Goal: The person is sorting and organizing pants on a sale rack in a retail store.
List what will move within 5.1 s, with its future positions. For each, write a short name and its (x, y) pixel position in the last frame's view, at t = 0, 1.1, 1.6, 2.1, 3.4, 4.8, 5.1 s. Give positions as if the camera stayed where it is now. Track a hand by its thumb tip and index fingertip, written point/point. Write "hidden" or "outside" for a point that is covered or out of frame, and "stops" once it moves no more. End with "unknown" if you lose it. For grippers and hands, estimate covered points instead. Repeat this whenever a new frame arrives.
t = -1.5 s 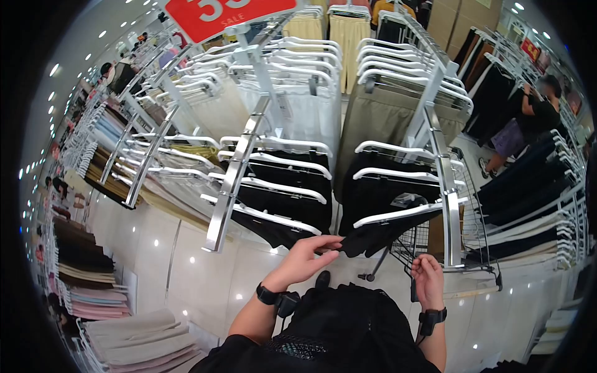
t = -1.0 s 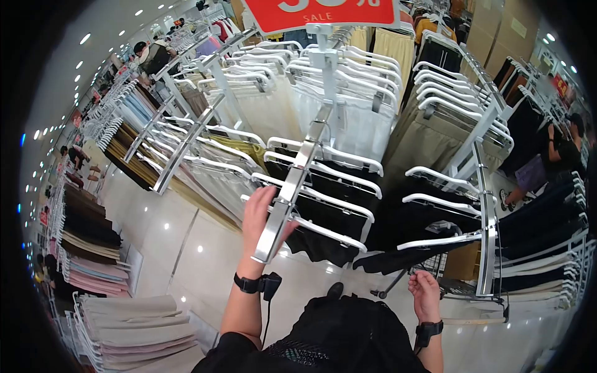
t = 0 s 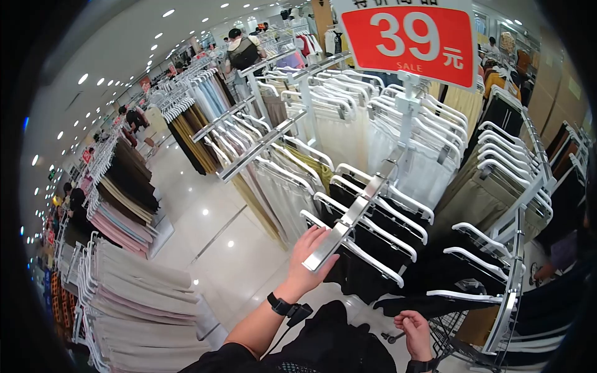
light gray pants on white clip hanger: (293, 170) (293, 170) (293, 170) (293, 170) (293, 170) (282, 166) (280, 165)
light gray pants on white clip hanger: (282, 200) (282, 200) (282, 200) (282, 200) (264, 193) (260, 188) (261, 188)
left hand: (333, 254)/(324, 230) (253, 188)/(254, 182) (234, 203)/(235, 199) (235, 176)/(238, 173) (237, 163)/(243, 160) stops
right hand: (404, 317)/(402, 311) (319, 274)/(319, 266) (287, 235)/(285, 230) (272, 175)/(284, 150) (262, 187)/(265, 182) (282, 174)/(288, 175) (279, 169)/(284, 171)

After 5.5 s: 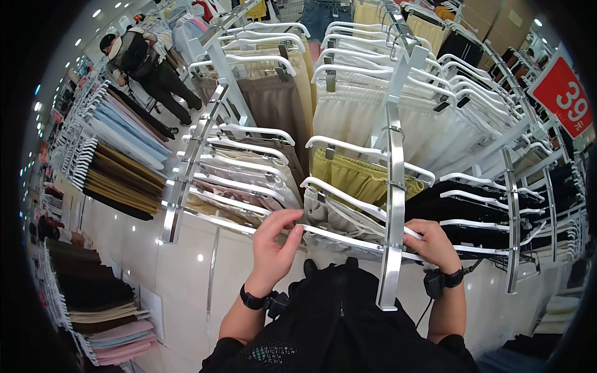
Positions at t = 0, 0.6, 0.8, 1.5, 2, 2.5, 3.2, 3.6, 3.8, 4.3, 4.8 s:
light gray pants on white clip hanger: (347, 214) (357, 217) (361, 218) (356, 203) (408, 216) (423, 268) (404, 325) (397, 319) (388, 337) (366, 342) (347, 335)
light gray pants on white clip hanger: (353, 248) (363, 249) (363, 249) (365, 250) (370, 243) (368, 245) (354, 245) stops
left hand: (301, 224)/(302, 211) (322, 192)/(306, 162) (333, 192)/(319, 172) (346, 245)/(347, 227) (341, 230)/(342, 222) (345, 219)/(344, 212) (330, 311)/(327, 295) (328, 331)/(323, 312) (336, 330)/(334, 309) (333, 334)/(337, 324) (316, 330)/(321, 322)
right hand: (402, 236)/(401, 231) (420, 219)/(421, 206) (421, 218)/(424, 202) (417, 218)/(419, 212) (453, 242)/(454, 238) (449, 301)/(449, 299) (429, 337)/(430, 332) (423, 339)/(425, 335) (415, 357)/(416, 353) (411, 356)/(411, 351) (386, 353)/(389, 349)

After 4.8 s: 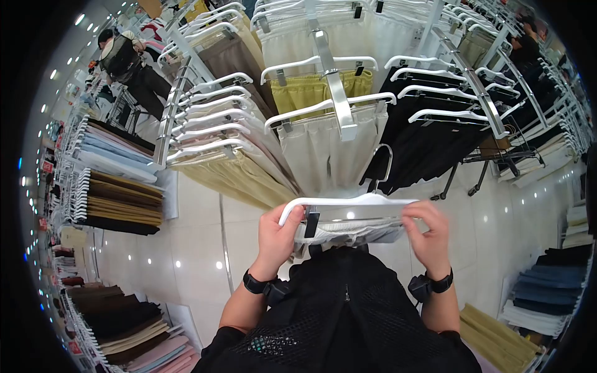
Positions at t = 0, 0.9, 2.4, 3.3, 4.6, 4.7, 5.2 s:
light gray pants on white clip hanger: (347, 226) (350, 222) (346, 233) (351, 224) (346, 230) (345, 229) (328, 224)
left hand: (300, 202)/(307, 202) (294, 202)/(307, 202) (292, 205)/(282, 192) (348, 226)/(339, 224) (332, 234)/(325, 235) (332, 235)/(325, 235) (350, 240)/(342, 229)
right hand: (394, 225)/(393, 215) (384, 225)/(388, 221) (371, 227)/(373, 224) (367, 222)/(367, 214) (383, 224)/(384, 191) (382, 226)/(381, 195) (372, 220)/(372, 200)

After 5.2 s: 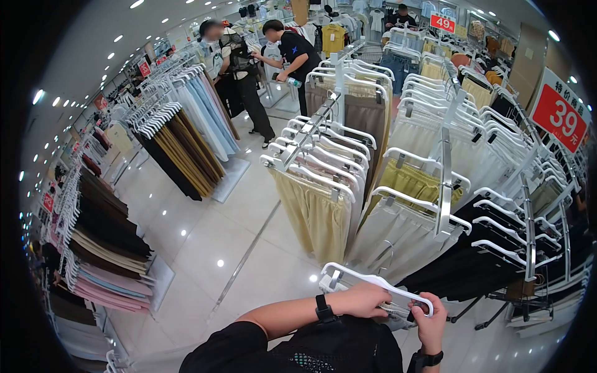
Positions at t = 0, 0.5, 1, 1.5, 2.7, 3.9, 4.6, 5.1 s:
light gray pants on white clip hanger: (378, 294) (377, 291) (374, 292) (372, 293) (365, 292) (369, 293) (373, 288) (379, 286)
left hand: (386, 313)/(384, 303) (394, 307)/(397, 297) (393, 315)/(399, 301) (393, 314)/(392, 305) (390, 314)/(387, 306) (395, 310)/(393, 304) (399, 305)/(396, 300) (401, 300)/(398, 297)
right hand: (412, 306)/(420, 292) (409, 304)/(417, 290) (406, 304)/(414, 290) (403, 306)/(412, 292) (401, 310)/(412, 293) (408, 304)/(416, 292) (426, 296)/(421, 286) (414, 306)/(421, 290)

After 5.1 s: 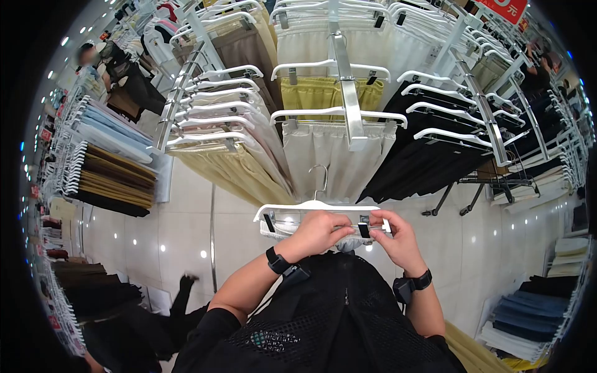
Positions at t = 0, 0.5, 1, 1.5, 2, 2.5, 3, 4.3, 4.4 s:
light gray pants on white clip hanger: (319, 224) (320, 226) (321, 228) (317, 236) (316, 234) (329, 230) (346, 226) (345, 230) (344, 231)
left hand: (351, 230)/(348, 227) (353, 231)/(349, 229) (358, 239)/(353, 235) (352, 244)/(348, 240) (351, 244)/(347, 238) (344, 230)/(342, 225) (291, 196)/(274, 172) (296, 212)/(278, 178) (296, 213)/(277, 178)
right hand: (370, 232)/(370, 211) (371, 230)/(371, 214) (376, 226)/(373, 207) (372, 231)/(368, 216) (372, 229)/(361, 220) (387, 221)/(375, 214) (407, 219)/(397, 213) (413, 224)/(405, 218) (413, 224)/(405, 219)

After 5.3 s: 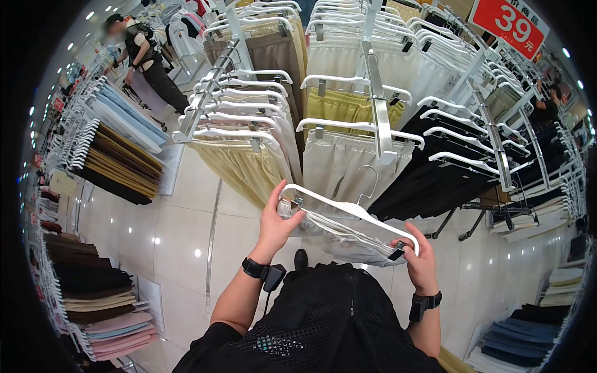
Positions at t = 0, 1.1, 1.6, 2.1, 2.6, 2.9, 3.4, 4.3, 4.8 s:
light gray pants on white clip hanger: (349, 233) (344, 228) (336, 224) (328, 217) (330, 214) (342, 212) (365, 179) (376, 162) (380, 160)
light gray pants on white clip hanger: (353, 168) (353, 168) (353, 168) (353, 168) (353, 168) (353, 168) (353, 168) (362, 165) (369, 164)
left hand: (302, 211)/(284, 179) (301, 204)/(283, 171) (296, 199)/(277, 167) (288, 193)/(273, 164) (292, 191)/(278, 162) (309, 191)/(299, 160) (321, 165)/(310, 131) (336, 122)/(334, 118) (347, 111)/(339, 111)
right hand: (403, 245)/(406, 220) (395, 243)/(396, 223) (387, 241)/(388, 223) (379, 233)/(380, 216) (381, 230)/(383, 214) (400, 232)/(398, 224) (427, 189)/(428, 188) (407, 170)/(408, 163) (408, 170)/(411, 164)

